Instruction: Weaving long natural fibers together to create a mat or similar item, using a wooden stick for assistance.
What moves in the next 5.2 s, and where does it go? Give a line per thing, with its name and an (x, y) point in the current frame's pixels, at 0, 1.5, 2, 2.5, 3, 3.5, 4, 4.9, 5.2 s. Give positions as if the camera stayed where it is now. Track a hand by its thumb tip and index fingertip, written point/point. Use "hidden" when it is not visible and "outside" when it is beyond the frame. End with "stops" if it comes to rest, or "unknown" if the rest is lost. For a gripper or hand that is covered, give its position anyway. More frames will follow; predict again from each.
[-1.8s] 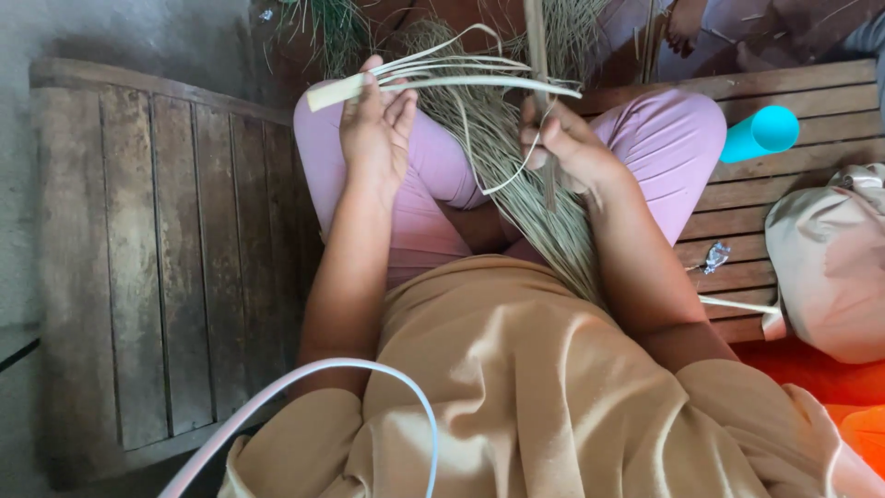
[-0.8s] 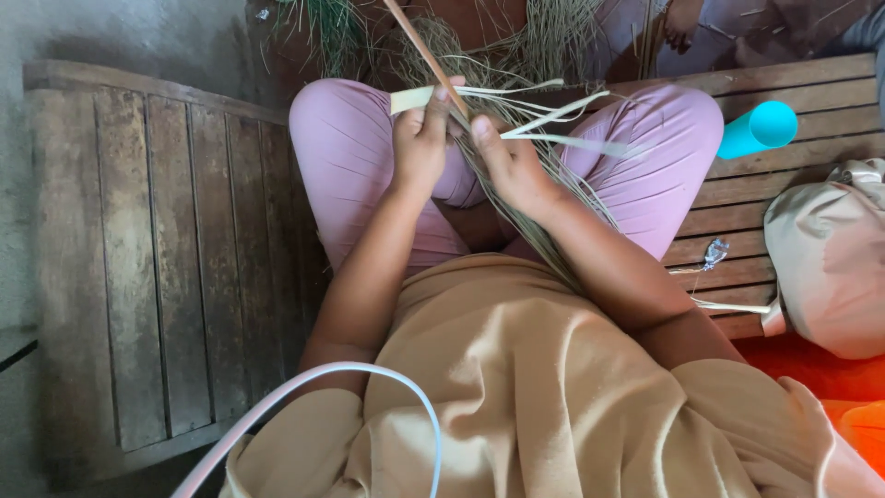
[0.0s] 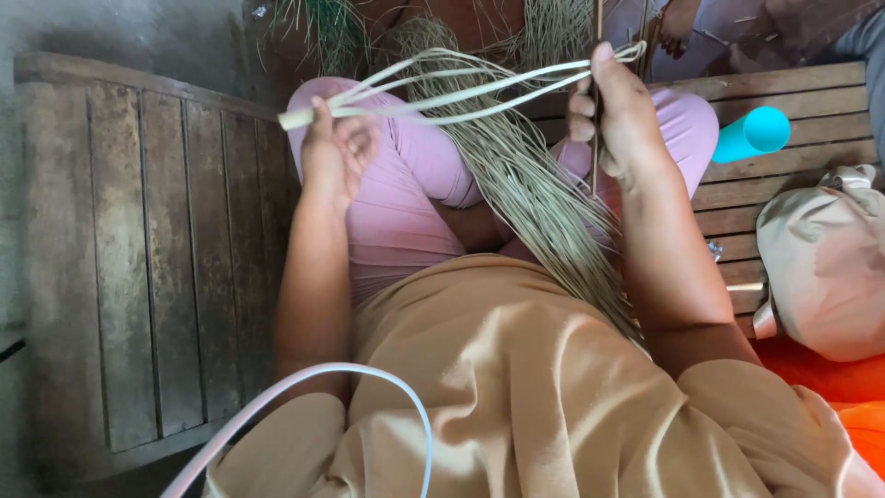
flat wooden stick: (597, 76) (558, 96) (484, 96) (553, 31) (461, 111) (491, 79) (561, 35) (539, 52) (558, 51)
split palm leaf with stem end: (380, 94) (366, 171) stops
pair of long pale fiber strips: hidden (505, 154) (493, 157) (502, 129) (473, 162) (479, 152) (504, 114) (524, 142) (500, 131)
left hand: (313, 100)/(344, 90) (491, 171)/(482, 176) (484, 174)/(472, 182) (443, 193)/(433, 203) (469, 172)/(463, 186) (453, 197)/(460, 205) (456, 191)/(464, 206) (485, 252)/(487, 264) (463, 195)/(473, 211)
right hand: (606, 47)/(586, 85) (541, 106)/(549, 111) (472, 114)/(500, 104) (536, 33)/(562, 24) (453, 136)/(474, 123) (476, 93)/(501, 90) (543, 30)/(548, 34) (520, 61)/(555, 64) (540, 46)/(545, 31)

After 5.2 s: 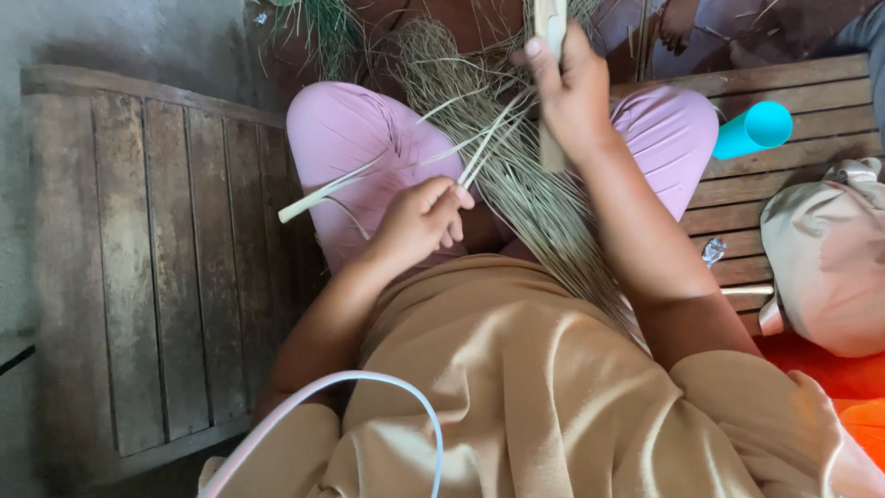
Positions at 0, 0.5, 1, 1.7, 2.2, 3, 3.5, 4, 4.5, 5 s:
flat wooden stick: (550, 48) (465, 110) (538, 41) (568, 27) (493, 96) (514, 55) (606, 18) (556, 142) (463, 122) (503, 131)
pair of long pale fiber strips: (495, 129) (473, 168) (510, 119) (526, 107) (491, 155) (489, 138) (470, 116) (417, 79) (495, 134) (503, 162)
left hand: (459, 194)/(470, 209) (463, 190)/(472, 205) (441, 218)/(450, 208) (464, 168)/(468, 173) (479, 178)/(476, 183) (452, 195)/(448, 199) (443, 163)/(447, 161) (407, 116)/(415, 116) (475, 157)/(479, 158) (473, 162)/(479, 166)
right hand: (532, 43)/(538, 29) (455, 129)/(486, 119) (520, 49)/(550, 43) (549, 26)/(581, 33) (478, 113)/(497, 111) (495, 65)/(536, 67) (587, 23)/(595, 20) (594, 175)/(587, 169) (483, 139)/(487, 142) (535, 144)/(539, 196)

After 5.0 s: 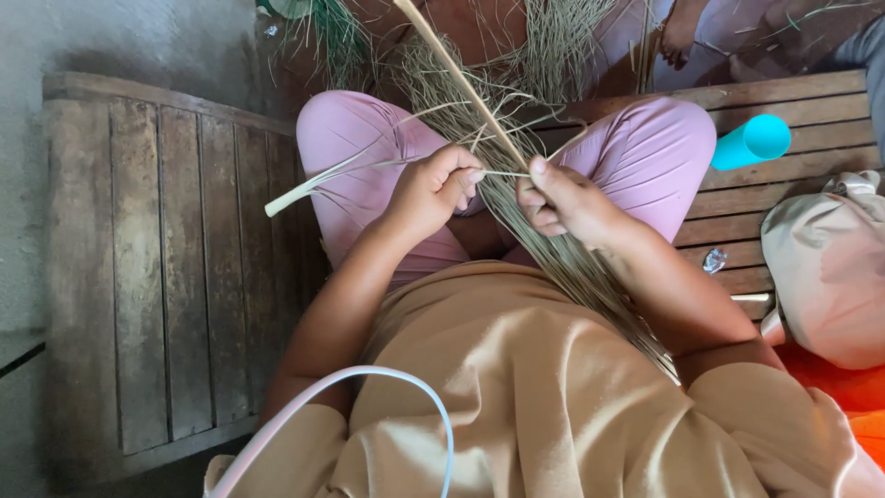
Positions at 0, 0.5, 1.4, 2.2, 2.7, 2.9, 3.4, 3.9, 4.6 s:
flat wooden stick: (506, 142) (590, 103) (489, 147) (473, 161) (613, 103) (548, 96) (450, 163) (534, 132) (507, 170)
pair of long pale fiber strips: (506, 173) (485, 115) (522, 157) (498, 203) (534, 167) (478, 150) (511, 170) (501, 205) (474, 134)
left hand: (477, 173)/(482, 176) (437, 172)/(436, 164) (492, 187)/(478, 177) (456, 219)/(458, 217) (389, 235)/(391, 234) (410, 230)/(410, 232) (468, 218)/(467, 216) (407, 262)/(411, 261) (463, 156)/(471, 160)
right hand: (537, 155)/(540, 205) (636, 77)/(586, 132) (516, 186)/(509, 180) (515, 190)/(535, 235) (635, 124)/(614, 175) (555, 143)/(555, 146) (484, 183)/(499, 221) (567, 152)/(569, 196) (524, 178)/(528, 186)

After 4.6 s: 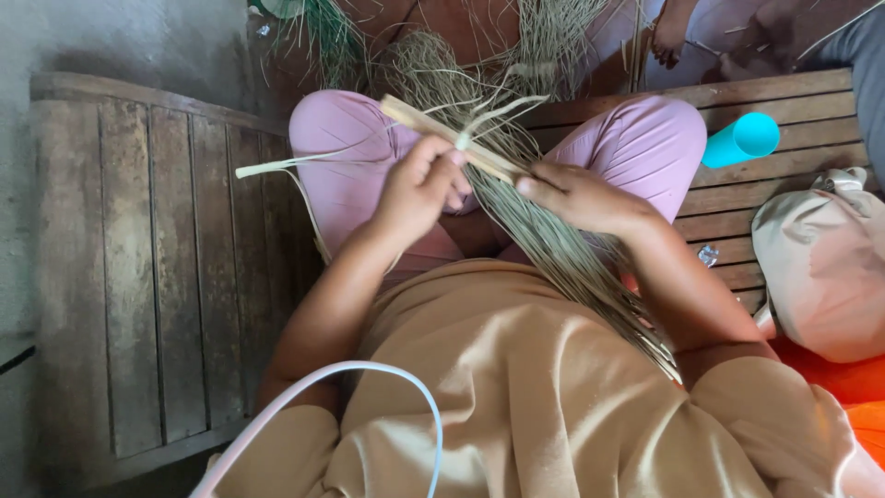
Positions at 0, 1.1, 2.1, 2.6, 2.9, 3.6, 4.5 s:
flat wooden stick: (501, 169) (459, 163) (608, 7) (442, 150) (443, 148) (532, 28) (444, 153)
pair of long pale fiber strips: (467, 133) (481, 200) (548, 118) (534, 125) (528, 128) (519, 115) (541, 124)
left hand: (456, 155)/(464, 159) (478, 208)/(470, 213) (460, 235)/(453, 240) (456, 198)/(447, 198) (457, 192)/(451, 198) (445, 232)/(446, 232) (461, 195)/(452, 201)
right hand: (518, 177)/(522, 185) (463, 181)/(477, 177) (590, 4)/(617, 19) (442, 168)/(457, 160) (443, 162)/(458, 158) (514, 48)/(540, 58) (449, 170)/(460, 160)

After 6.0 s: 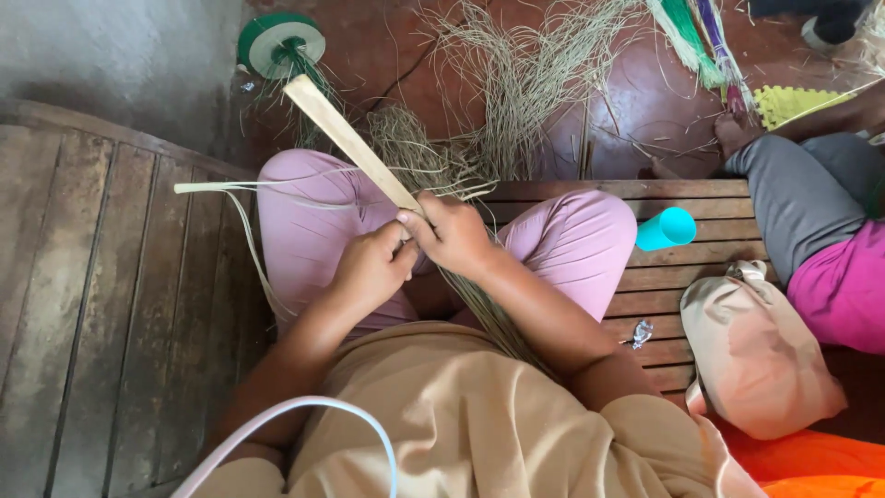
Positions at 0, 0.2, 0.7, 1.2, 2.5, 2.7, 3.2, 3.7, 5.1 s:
flat wooden stick: (401, 198) (396, 210) (415, 181) (514, 107) (491, 145) (466, 157) (446, 168) (452, 152) (415, 203)
pair of long pale fiber strips: (467, 192) (465, 193) (423, 236) (462, 203) (467, 237) (450, 248) (429, 282) (449, 214) (411, 244)
left hand: (416, 244)/(410, 248) (411, 250)/(402, 258) (412, 259)/(409, 261) (396, 289)/(395, 289) (383, 273)/(374, 236) (451, 231)/(451, 221) (454, 232)/(455, 228) (439, 232)/(435, 234) (422, 241)/(408, 241)
right hand: (403, 220)/(416, 205) (399, 226)/(414, 224) (410, 199)/(432, 196) (501, 114)/(517, 119) (481, 156)/(492, 159) (453, 178)/(472, 173) (442, 185)/(462, 185) (443, 167)/(467, 166) (408, 222)/(426, 217)

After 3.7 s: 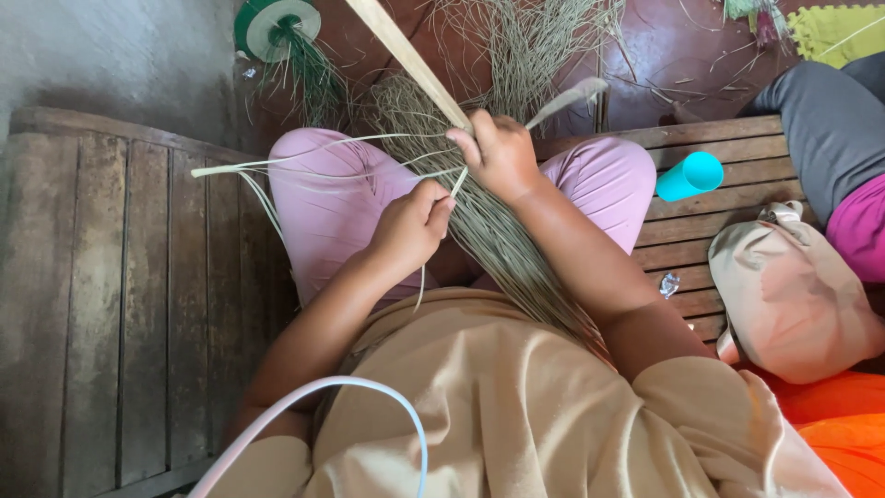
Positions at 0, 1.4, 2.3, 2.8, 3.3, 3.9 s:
flat wooden stick: (456, 118) (424, 174) (563, 51) (436, 160) (416, 182) (520, 81)
pair of long pale fiber strips: (459, 183) (424, 216) (446, 208) (441, 204) (433, 211) (440, 196)
left hand: (450, 202)/(447, 204) (434, 212)/(420, 214) (399, 244)/(398, 242) (430, 212)/(429, 206) (441, 212)/(427, 212) (392, 237)/(388, 237)
right hand: (449, 134)/(473, 131) (418, 194)/(436, 188) (554, 40)/(566, 62) (437, 184)/(441, 187) (428, 198)/(436, 186) (517, 85)/(522, 76)

